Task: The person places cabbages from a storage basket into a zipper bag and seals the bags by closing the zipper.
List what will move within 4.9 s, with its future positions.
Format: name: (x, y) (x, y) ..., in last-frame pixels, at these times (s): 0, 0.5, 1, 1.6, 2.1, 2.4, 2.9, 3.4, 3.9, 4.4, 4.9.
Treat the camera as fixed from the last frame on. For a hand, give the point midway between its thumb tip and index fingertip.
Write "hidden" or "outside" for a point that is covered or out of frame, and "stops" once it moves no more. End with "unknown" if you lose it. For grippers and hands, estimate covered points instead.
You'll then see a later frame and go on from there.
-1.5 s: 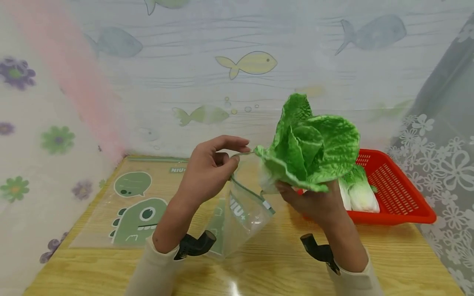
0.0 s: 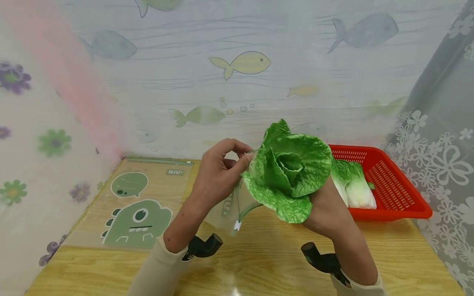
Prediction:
clear zipper bag with green dinosaur print: (233, 201) (228, 194) (233, 197) (238, 184) (234, 183) (233, 193) (233, 189) stops
napa cabbage with wide green leaves: (284, 169) (281, 155) (271, 158) (247, 161) (231, 171) (237, 188) (234, 189) stops
green and white napa cabbage: (338, 183) (338, 183) (338, 183) (338, 183) (338, 183) (338, 183) (338, 183) (330, 177) (327, 174) (334, 167) (325, 155)
left hand: (248, 154) (239, 144) (239, 145) (230, 139) (216, 137) (218, 139) (230, 144) stops
right hand: (273, 181) (266, 169) (265, 169) (266, 163) (267, 164) (274, 161) (336, 165) (332, 189) (331, 188) (340, 174) (336, 164)

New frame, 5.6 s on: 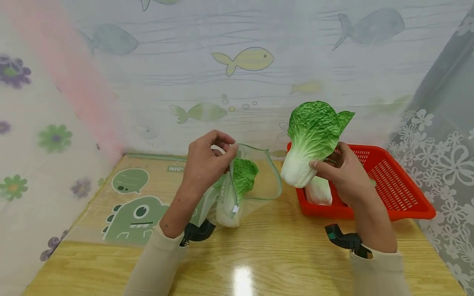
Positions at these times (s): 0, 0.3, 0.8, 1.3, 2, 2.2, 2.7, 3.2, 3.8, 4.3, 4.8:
clear zipper bag with green dinosaur print: (233, 189) (233, 190) (227, 199) (233, 193) (247, 189) (248, 188) (254, 193) (250, 197) (242, 201) (244, 190) (240, 193)
napa cabbage with wide green leaves: (236, 190) (236, 190) (231, 204) (233, 199) hidden hidden hidden hidden hidden hidden (237, 201)
green and white napa cabbage: (311, 144) (298, 145) (260, 159) (252, 171) (256, 174) (260, 175) (269, 176) (259, 183) (252, 191) (253, 175) (241, 163)
left hand: (232, 146) (234, 148) (236, 146) (239, 143) (250, 150) (255, 154) (266, 164) (256, 154) (267, 167) (257, 155) (228, 141)
right hand: (316, 150) (305, 150) (260, 172) (248, 185) (257, 170) (265, 171) (278, 172) (275, 174) (269, 177) (262, 162) (254, 189)

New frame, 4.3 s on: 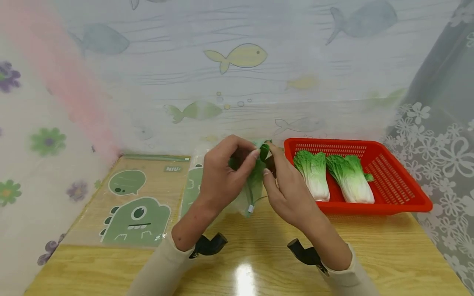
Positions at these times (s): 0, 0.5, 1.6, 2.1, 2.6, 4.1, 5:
clear zipper bag with green dinosaur print: (241, 191) (236, 194) (260, 191) (256, 191) (257, 189) (240, 169) (241, 188)
napa cabbage with wide green leaves: hidden (233, 202) (256, 193) (251, 198) (249, 201) (231, 190) (233, 213)
green and white napa cabbage: (256, 173) (244, 157) (254, 155) (253, 168) (257, 174) (236, 162) (241, 184)
left hand: (254, 151) (222, 137) (210, 136) (210, 155) (212, 150) (182, 124) (198, 127)
right hand: (260, 159) (252, 189) (307, 148) (302, 153) (298, 152) (305, 136) (290, 145)

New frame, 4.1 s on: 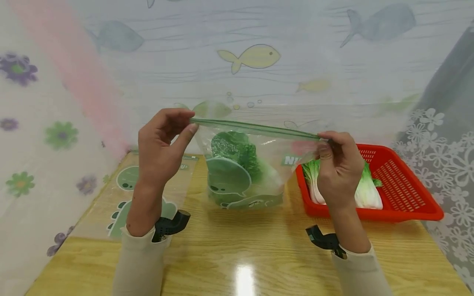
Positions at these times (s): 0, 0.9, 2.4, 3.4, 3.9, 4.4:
clear zipper bag with green dinosaur print: (250, 169) (251, 188) (260, 204) (260, 194) (256, 202) (250, 199)
napa cabbage with wide green leaves: (241, 189) (243, 212) (249, 231) (247, 226) (242, 232) (240, 227)
green and white napa cabbage: (247, 161) (251, 184) (264, 206) (262, 192) (258, 194) (252, 180)
left hand: (195, 123) (210, 126) (249, 162) (200, 146) (203, 149) (204, 152)
right hand: (316, 138) (301, 146) (326, 161) (342, 149) (314, 152) (282, 166)

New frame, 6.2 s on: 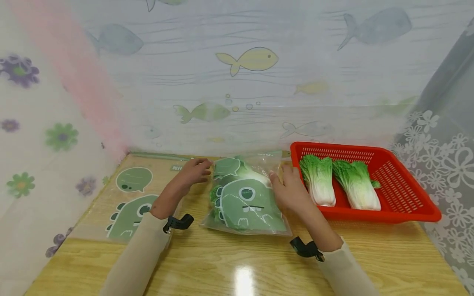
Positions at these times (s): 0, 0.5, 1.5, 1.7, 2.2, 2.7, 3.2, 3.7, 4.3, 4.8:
clear zipper bag with green dinosaur print: (137, 196) (137, 196) (137, 205) (137, 205) (136, 207) (136, 209) (153, 212) (167, 200) (172, 192) (184, 194)
left hand: (207, 160) (175, 156) (168, 170) (168, 170) (172, 172) (166, 168) (182, 165) (193, 163) (193, 158) (208, 165)
right hand: (274, 169) (310, 163) (317, 186) (317, 186) (317, 186) (316, 185) (319, 185) (322, 179) (322, 173) (322, 172)

